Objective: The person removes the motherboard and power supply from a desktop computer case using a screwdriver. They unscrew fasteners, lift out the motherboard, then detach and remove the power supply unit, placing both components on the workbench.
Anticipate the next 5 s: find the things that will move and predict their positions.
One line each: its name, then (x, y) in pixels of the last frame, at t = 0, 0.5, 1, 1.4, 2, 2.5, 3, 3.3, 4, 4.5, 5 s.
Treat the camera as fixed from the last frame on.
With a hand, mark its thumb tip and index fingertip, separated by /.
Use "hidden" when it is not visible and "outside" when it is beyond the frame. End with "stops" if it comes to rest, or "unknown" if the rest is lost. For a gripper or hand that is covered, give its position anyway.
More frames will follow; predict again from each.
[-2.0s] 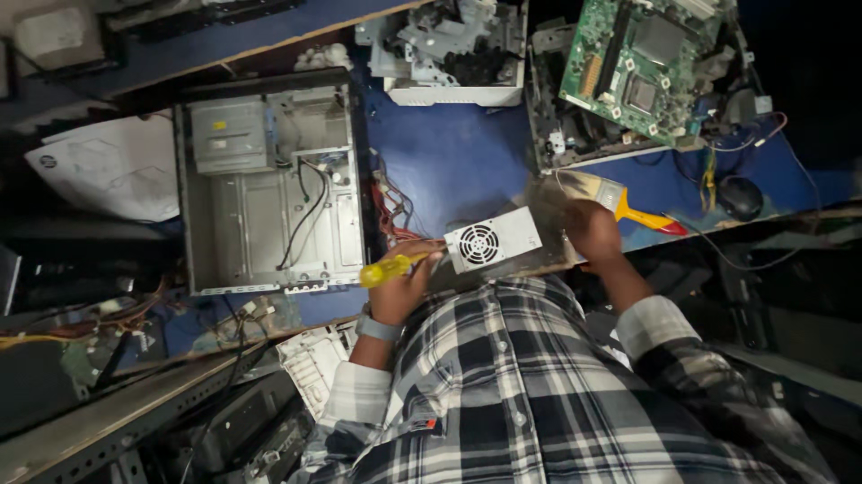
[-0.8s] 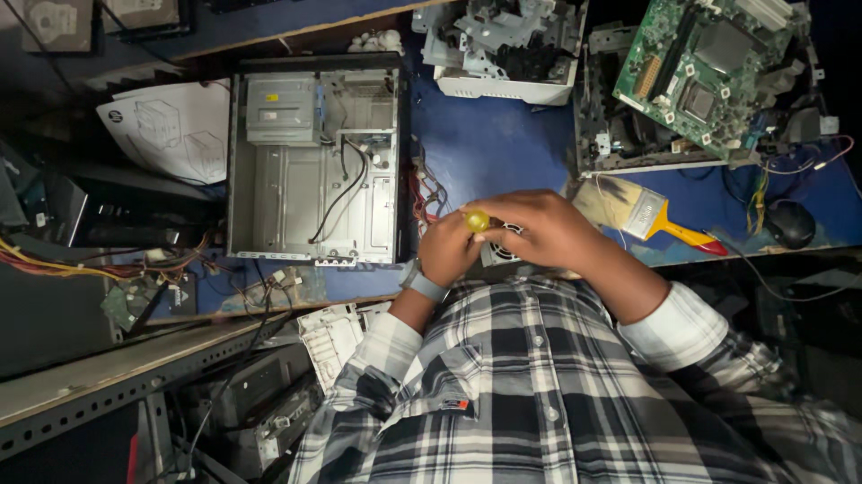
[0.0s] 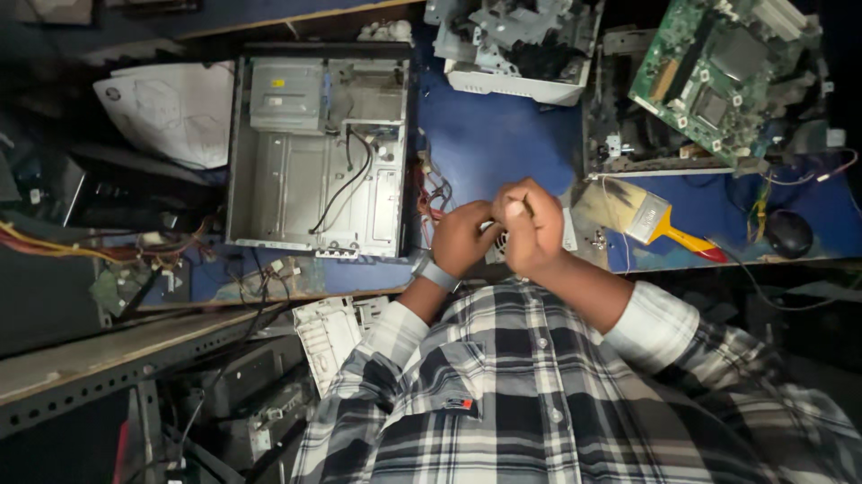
yellow-handled screwdriver: (496, 222) (499, 219) (502, 217) (504, 215) (517, 214) (512, 215) (506, 215) (502, 215) (505, 208) (498, 200) (502, 211)
left hand: (504, 223)/(499, 215) (500, 224)/(506, 209) (500, 226)/(506, 214) (500, 226)/(496, 211) (502, 222)/(503, 205) (498, 218)/(507, 203) (505, 226)/(507, 217) (502, 223)/(503, 205) (499, 222)/(500, 193) (498, 222)/(493, 214) (502, 228)/(506, 207)
right hand: (509, 204)/(505, 212) (482, 191)/(491, 209) (490, 202)/(519, 220) (483, 216)/(495, 224) (489, 221)/(501, 210) (496, 182)/(497, 198) (499, 206)/(528, 228) (477, 232)/(502, 206) (471, 237)/(484, 213) (475, 226)/(484, 214) (518, 223)/(498, 192)

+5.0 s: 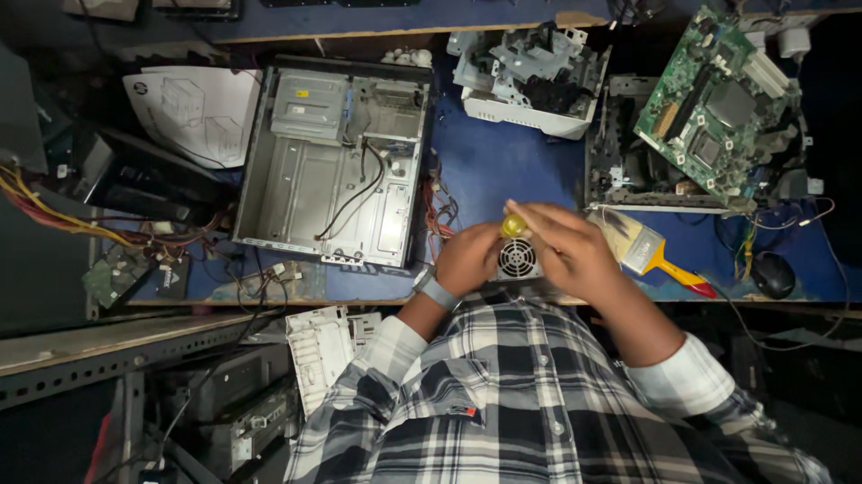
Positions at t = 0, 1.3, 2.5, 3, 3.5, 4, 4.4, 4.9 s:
yellow-handled screwdriver: (512, 227) (461, 225) (511, 256) (527, 267) (528, 270) (529, 273) (530, 273) (528, 266)
left hand: (509, 245)/(513, 226) (502, 245)/(499, 231) (517, 276)/(520, 264) (508, 284)/(511, 271) stops
right hand: (529, 237)/(514, 206) (533, 239)/(522, 246) (551, 264)/(550, 232) (510, 281)/(503, 251) (512, 283)/(504, 253) (511, 286)/(503, 257) (512, 287)/(504, 258) (512, 290)/(512, 251)

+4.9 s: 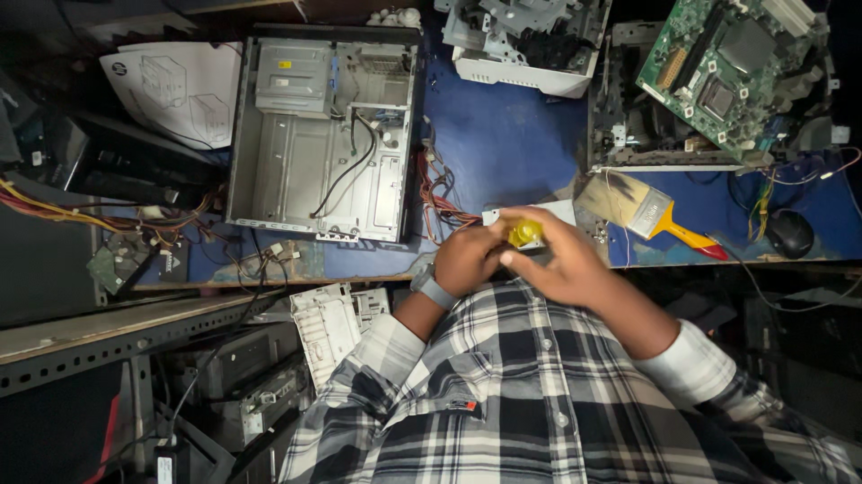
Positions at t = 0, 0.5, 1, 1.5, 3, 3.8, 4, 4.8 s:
yellow-handled screwdriver: (524, 234) (529, 253) (521, 249) (512, 245) hidden (483, 263) (472, 258) (456, 239)
left hand: (509, 253)/(511, 237) (512, 262)/(511, 251) (508, 253)/(505, 237) (512, 258)/(515, 250) (510, 263)/(506, 244) (497, 255)/(502, 246) (498, 257)/(499, 251) (492, 257)/(492, 250)
right hand: (505, 259)/(504, 218) (533, 263)/(539, 266) (519, 275)/(497, 245) (516, 263)/(528, 236) (526, 276)/(502, 257) (557, 237)/(535, 206) (552, 240)/(541, 223) (581, 237)/(583, 228)

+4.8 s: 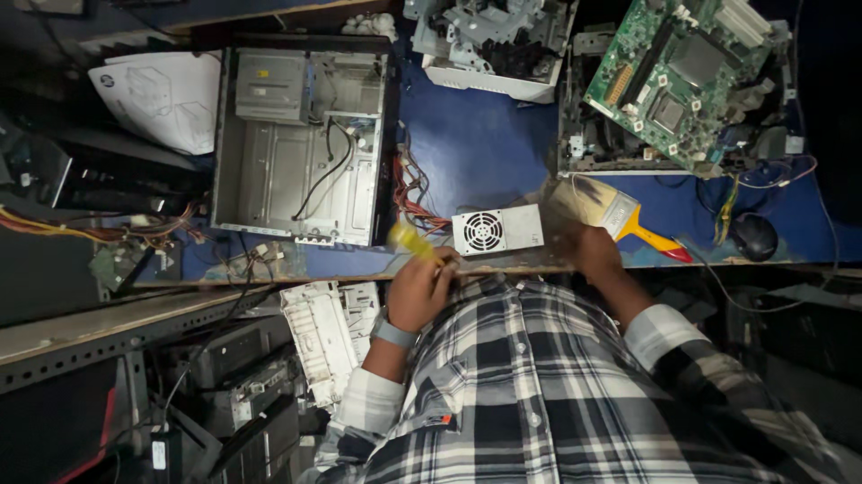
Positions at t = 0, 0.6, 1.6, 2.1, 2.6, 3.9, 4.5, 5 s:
yellow-handled screwdriver: (419, 247) (460, 209) (455, 217) (440, 231) (476, 216) (600, 235) (582, 258) (587, 248)
square metal fan grille: (482, 231) (482, 231) (517, 180) (508, 147) (517, 143) stops
left hand: (452, 265)/(453, 258) (460, 255)/(448, 251) (448, 256)/(442, 252) (431, 273)/(427, 268) (446, 258)/(457, 253) (558, 244)/(569, 235) (551, 255)/(557, 246) (552, 249)/(558, 241)
right hand: (552, 240)/(554, 230) (503, 253)/(500, 202) (508, 201)/(524, 183) (499, 172)/(527, 135) (524, 184)/(517, 177) (595, 245)/(598, 227) (583, 270)/(577, 246) (583, 261)/(581, 236)

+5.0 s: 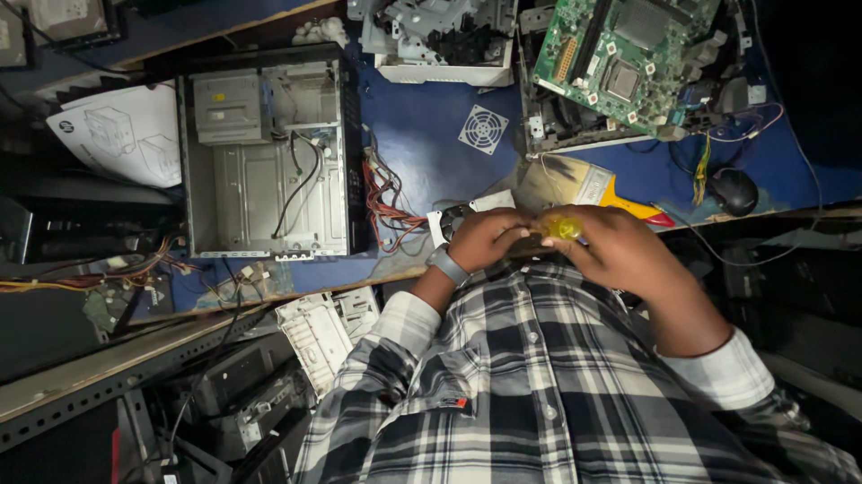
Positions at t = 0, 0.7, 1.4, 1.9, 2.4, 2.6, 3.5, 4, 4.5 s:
yellow-handled screwdriver: (558, 229) (546, 230) (550, 239) (531, 251) (531, 249) (527, 267) (545, 250) (523, 233) hidden
left hand: (526, 232)/(532, 224) (519, 233)/(524, 219) (477, 223)/(486, 195) (480, 228)/(487, 195) (479, 224)/(489, 194) (480, 220)/(489, 192) (492, 230)/(496, 194) (521, 240)/(518, 231) (520, 244)/(521, 227)
right hand: (550, 243)/(545, 218) (535, 250)/(533, 219) (564, 250)/(554, 243) (534, 281)/(560, 269) (568, 256)/(549, 265) (535, 301)/(554, 293) (563, 239)/(558, 258) (516, 249)/(515, 226) (552, 249)/(511, 231)

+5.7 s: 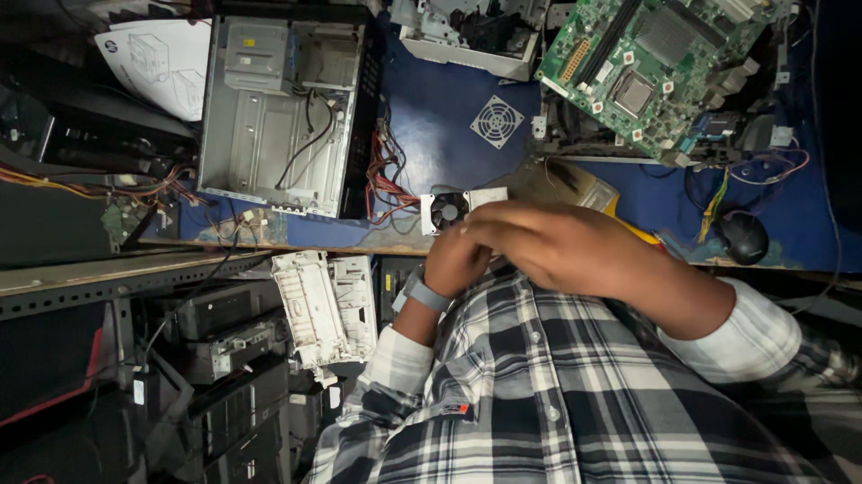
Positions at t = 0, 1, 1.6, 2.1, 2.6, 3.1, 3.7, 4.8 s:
yellow-handled screwdriver: hidden (502, 238) (487, 233) (487, 238) (484, 224) (463, 217) (417, 211) (409, 207)
left hand: (495, 244)/(496, 228) (507, 239)/(510, 219) (502, 239)/(506, 219) (504, 235)/(503, 220) (505, 236)/(503, 228) (497, 232)/(492, 227) (458, 234)/(452, 230) (440, 234)/(434, 228)
right hand: (505, 252)/(472, 234) (484, 254)/(481, 223) (482, 246)/(477, 214) (472, 256)/(470, 221) (502, 233)/(485, 198) (556, 239)/(552, 210) (510, 240)/(510, 231) (541, 226)/(552, 223)

